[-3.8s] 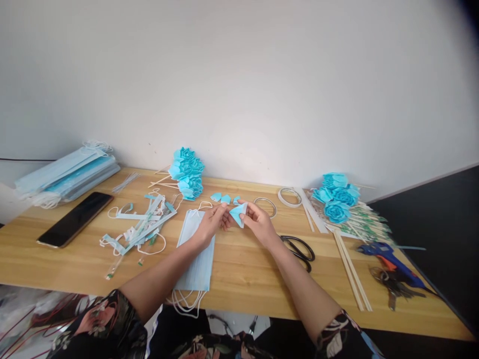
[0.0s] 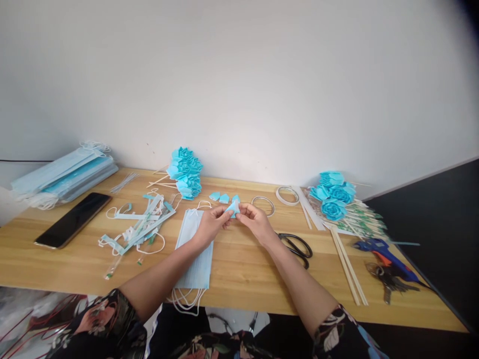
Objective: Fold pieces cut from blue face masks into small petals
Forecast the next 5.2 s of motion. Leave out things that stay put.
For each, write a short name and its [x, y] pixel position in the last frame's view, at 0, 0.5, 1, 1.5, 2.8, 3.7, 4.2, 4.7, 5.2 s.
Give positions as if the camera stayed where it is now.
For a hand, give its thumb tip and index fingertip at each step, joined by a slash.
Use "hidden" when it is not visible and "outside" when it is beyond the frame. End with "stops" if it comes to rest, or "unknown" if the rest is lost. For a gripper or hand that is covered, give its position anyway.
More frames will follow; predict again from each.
small blue face mask fabric piece: [234, 208] [234, 212] [235, 218] [234, 217] [234, 216] stops
left hand: [234, 211]/[231, 219] [236, 214]/[231, 223] [240, 220]/[232, 227] [238, 215]/[234, 222] [236, 214]/[231, 222] stops
right hand: [236, 214]/[234, 209] [236, 214]/[234, 210] [238, 215]/[238, 215] [241, 214]/[233, 213] [240, 212]/[239, 217] [240, 212]/[239, 217] [239, 213]/[241, 218] [238, 213]/[237, 217] [237, 215]/[237, 215]

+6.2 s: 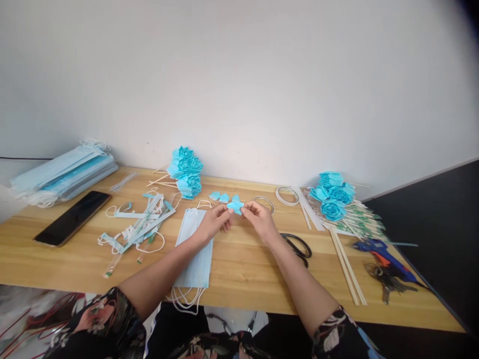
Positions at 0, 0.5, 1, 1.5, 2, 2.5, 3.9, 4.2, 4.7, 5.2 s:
small blue face mask fabric piece: [235, 206] [234, 208] [233, 208] [231, 212] [231, 213] [232, 213] [231, 214] [231, 214] [224, 204] [226, 207]
right hand: [241, 208]/[243, 212] [240, 209]/[241, 213] [240, 210]/[242, 214] [237, 214]/[239, 217] [236, 214]/[234, 211] [237, 213]/[238, 215] [239, 211]/[237, 215] [251, 202]/[251, 206] [274, 196]/[271, 200] [276, 233]/[271, 231]

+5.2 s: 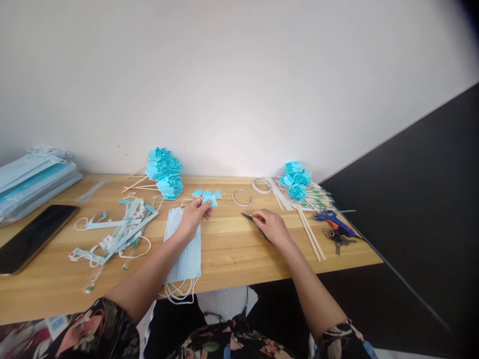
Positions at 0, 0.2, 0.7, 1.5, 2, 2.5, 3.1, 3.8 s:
small blue face mask fabric piece: [210, 200] [210, 200] [212, 203] [213, 204] [216, 207] stops
left hand: [213, 200]/[210, 206] [213, 201]/[210, 207] [215, 203]/[212, 208] [216, 203]/[213, 210] [219, 206]/[215, 213] [222, 208]/[218, 215] stops
right hand: [255, 218]/[251, 217] [255, 216]/[252, 217] [255, 216]/[251, 216] [254, 215]/[253, 216] [239, 206]/[233, 205] [229, 211]/[221, 208] stops

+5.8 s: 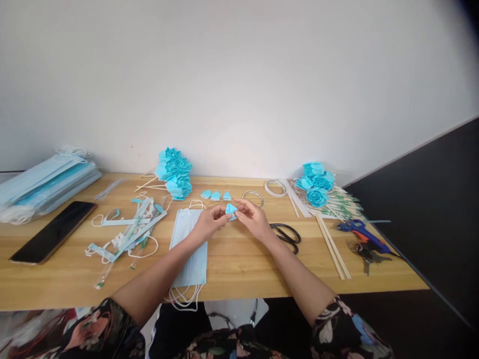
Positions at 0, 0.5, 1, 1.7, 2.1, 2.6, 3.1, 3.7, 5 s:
right hand: [236, 213]/[232, 201] [266, 211]/[260, 206] [258, 219]/[254, 219] [258, 220]/[255, 221] [260, 219]/[257, 221] [251, 204]/[247, 204] [242, 213]/[236, 211] [241, 214]/[233, 213] [237, 213]/[232, 204]

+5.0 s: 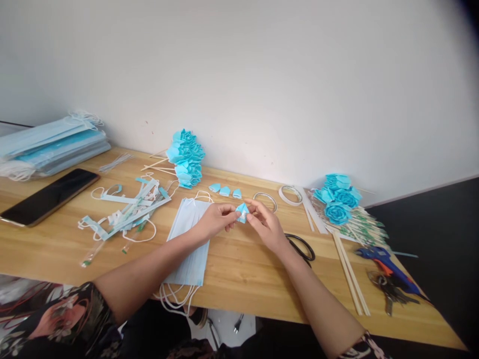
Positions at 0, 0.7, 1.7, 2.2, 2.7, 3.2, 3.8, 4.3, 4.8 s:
right hand: [249, 214]/[245, 202] [248, 216]/[244, 216] [253, 213]/[249, 213] [249, 216]/[242, 212] [250, 212]/[245, 199] [248, 215]/[245, 201] [251, 210]/[245, 201] [257, 206]/[248, 199] [247, 214]/[243, 200]

